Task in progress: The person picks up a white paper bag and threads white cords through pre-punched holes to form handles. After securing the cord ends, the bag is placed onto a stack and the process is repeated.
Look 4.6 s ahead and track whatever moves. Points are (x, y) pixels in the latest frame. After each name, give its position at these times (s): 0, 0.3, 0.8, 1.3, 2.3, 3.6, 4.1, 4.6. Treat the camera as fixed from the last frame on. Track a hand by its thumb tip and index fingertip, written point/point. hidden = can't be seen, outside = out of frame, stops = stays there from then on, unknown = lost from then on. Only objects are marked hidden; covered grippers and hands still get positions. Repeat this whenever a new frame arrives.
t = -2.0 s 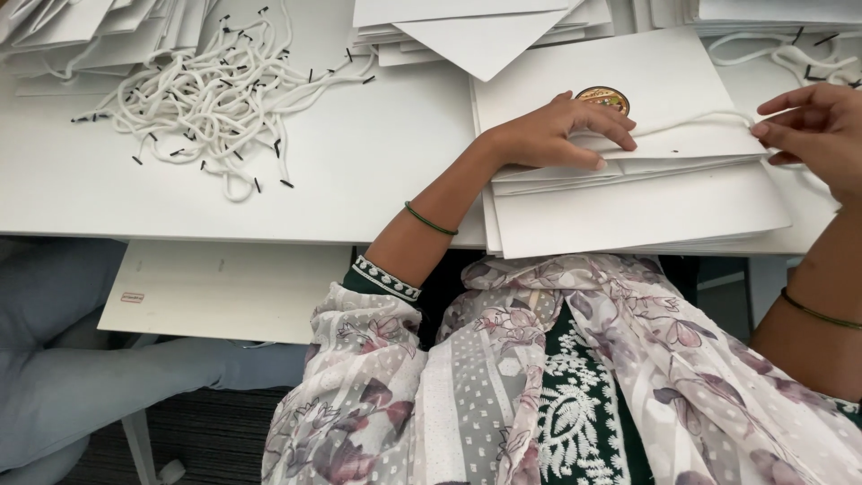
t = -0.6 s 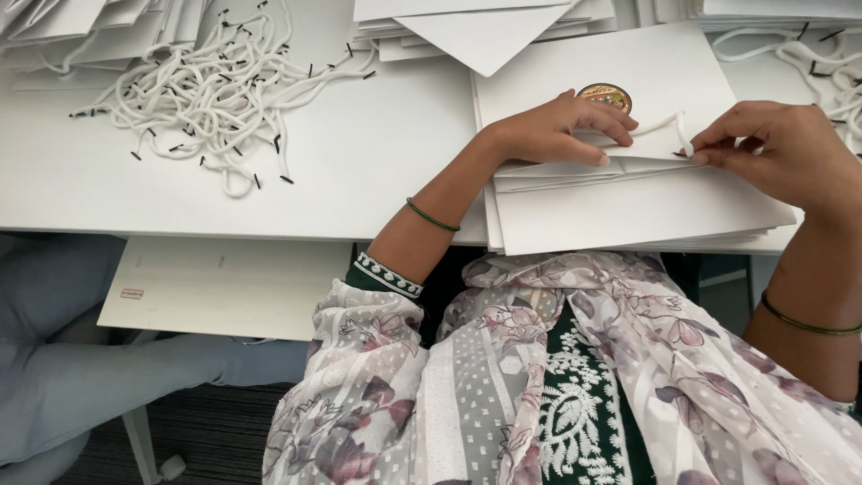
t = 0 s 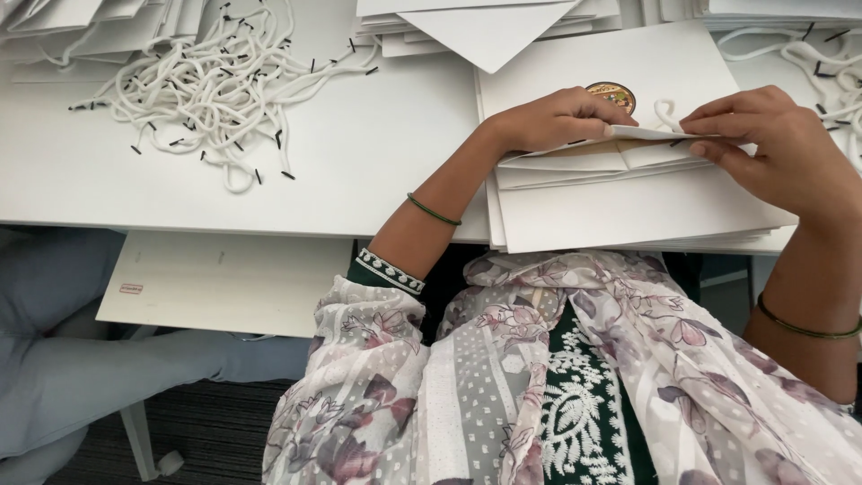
white paper bag with round logo: (610, 97) (611, 94) (611, 94) (608, 96) (611, 96) (625, 192) (635, 195) (639, 188)
white cord with black tips: (664, 112) (660, 103) (653, 104) (666, 103) (702, 79) (647, 86) (632, 85) (632, 83)
white cord with black tips: hidden hidden hidden hidden hidden (811, 167) (811, 167) outside
left hand: (603, 133)/(631, 126) (601, 120)/(620, 111) (600, 118)/(619, 111) (602, 120)/(622, 114) (598, 115)/(610, 109) (629, 142)/(620, 129) (625, 117)/(584, 131) (629, 114)/(595, 136)
right hand: (698, 142)/(690, 130) (711, 117)/(707, 112) (696, 124)/(684, 127) (684, 133)/(682, 120) (720, 102)/(726, 83) (645, 130)/(650, 124) (841, 175)/outside outside

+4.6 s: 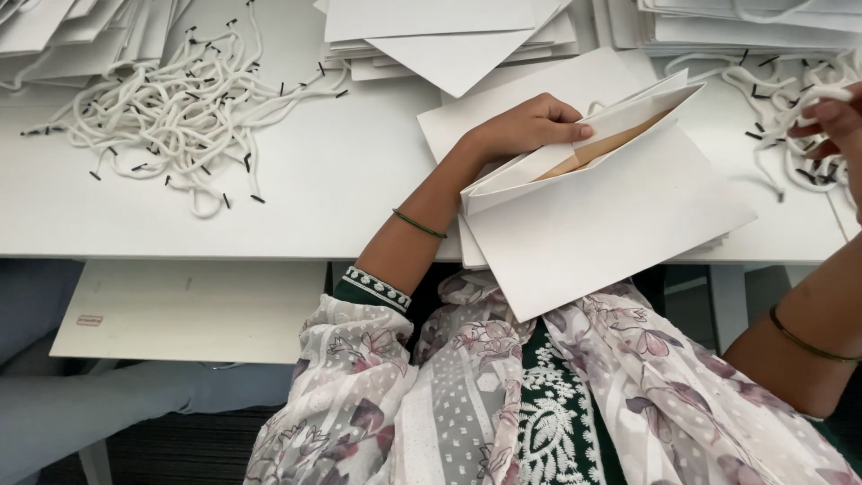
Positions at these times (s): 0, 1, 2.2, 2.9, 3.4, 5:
white cord with black tips: (803, 115) (576, 203) (533, 217) (542, 218) (540, 219) (572, 216)
left hand: (593, 133)/(563, 153) (593, 128)/(581, 147) (596, 127)/(579, 148) (594, 132)/(580, 151) (594, 132)/(571, 154) (592, 127)/(562, 146)
right hand: (824, 112)/(823, 115) (626, 191)/(609, 180) (560, 185)/(562, 180) (550, 188)/(568, 180) (545, 196)/(550, 173) (662, 227)/(668, 217)

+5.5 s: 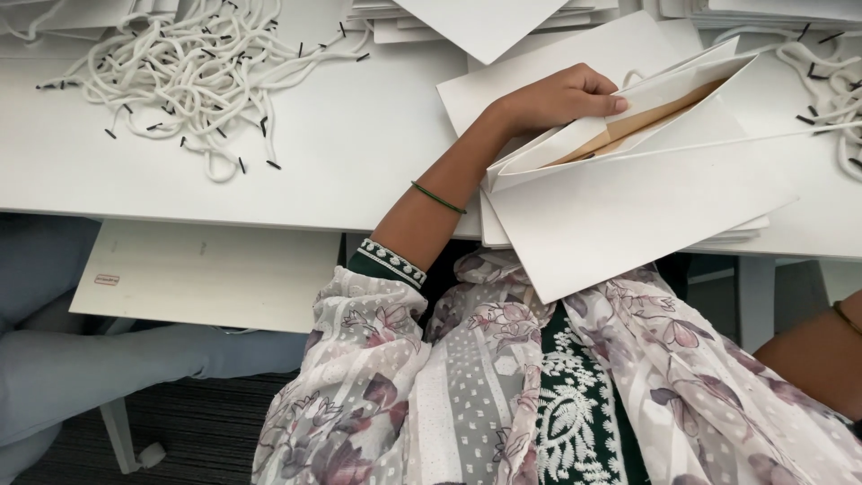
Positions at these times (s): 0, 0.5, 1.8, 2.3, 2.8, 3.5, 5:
white cord with black tips: (656, 183) (699, 168) (638, 185) (635, 189) (636, 186) (640, 183) (706, 165)

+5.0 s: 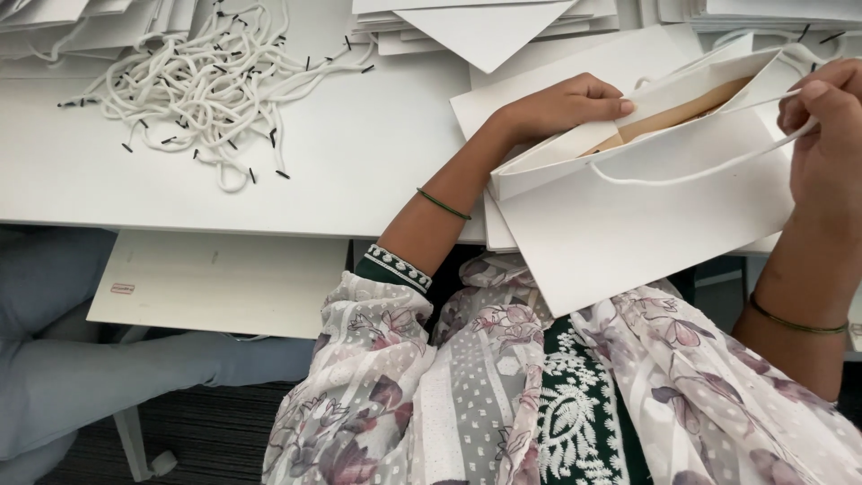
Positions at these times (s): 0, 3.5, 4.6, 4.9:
bunch of flat white paper bags: (481, 22) outside (436, 7) (449, 11)
left hand: (635, 109)/(620, 132) (431, 42)/outside outside outside
right hand: (806, 115)/(797, 128) (843, 79)/(848, 66) (640, 151)/(655, 111) (640, 152)/(654, 111)

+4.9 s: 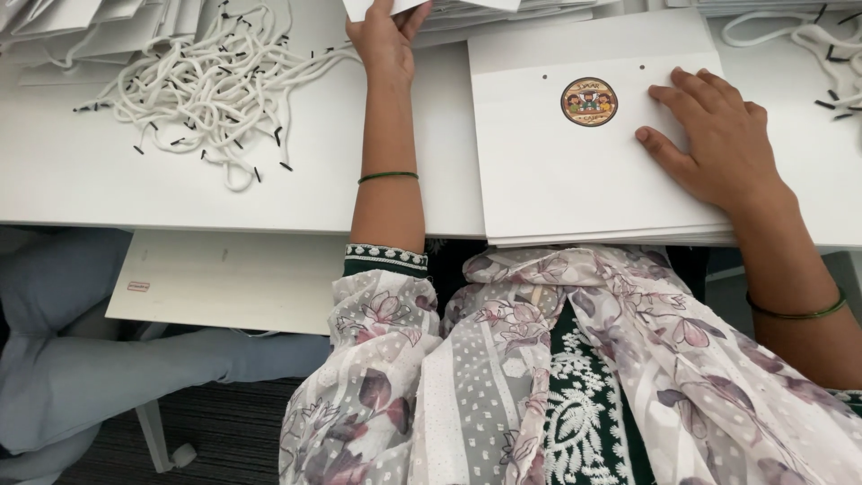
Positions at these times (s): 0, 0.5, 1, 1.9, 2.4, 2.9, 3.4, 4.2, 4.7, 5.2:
bunch of flat white paper bags: (444, 5) (510, 15) (504, 13) (605, 54) (639, 66) (632, 108) (620, 143) (632, 130) (689, 235) (689, 235)
bunch of flat white paper bags: hidden hidden hidden hidden outside outside outside outside (619, 83) (614, 131)
left hand: outside outside outside/(402, 9) (452, 37)/(461, 22) (476, 79)/(489, 31) outside (439, 44)/outside outside (587, 129)/(599, 99) (521, 173)/(486, 99)
right hand: (642, 137)/(656, 94) (643, 135)/(659, 94) (642, 135)/(658, 93) (692, 111)/(782, 29) (743, 90)/(861, 14) (747, 112)/(784, 45) (721, 148)/(782, 70) (712, 141)/(761, 71) (792, 126)/(764, 79) (733, 121)/(755, 93)

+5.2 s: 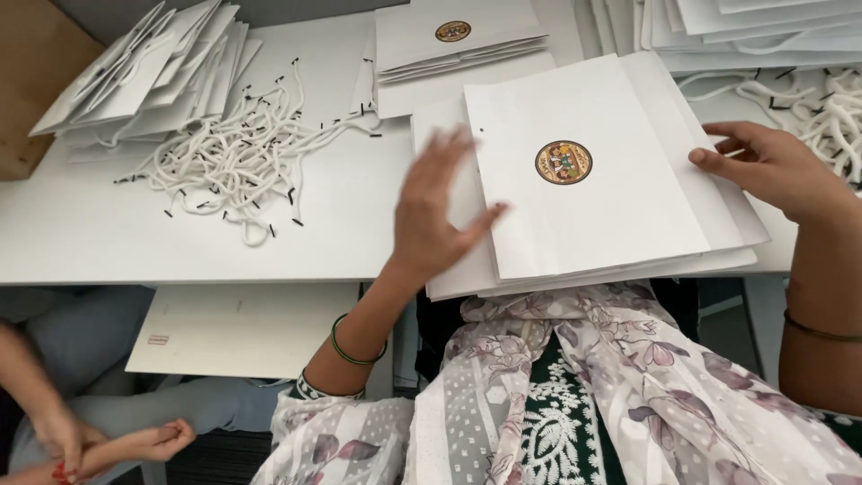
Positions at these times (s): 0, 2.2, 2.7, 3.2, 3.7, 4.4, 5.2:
bunch of flat white paper bags: (593, 168) (586, 134) (610, 134) (608, 134) (605, 149) (606, 141) (611, 149)
white cord with black tips: hidden (839, 133) (844, 137) (851, 143) (647, 202) (576, 177) (695, 192)
left hand: (505, 205)/(471, 143) (599, 226)/(567, 205) (547, 225)/(549, 184) (543, 209)/(550, 182) (543, 213)/(549, 211) (542, 214)/(552, 207) (553, 214)/(552, 208)
right hand: (696, 157)/(715, 133) (824, 148)/(829, 148) unknown

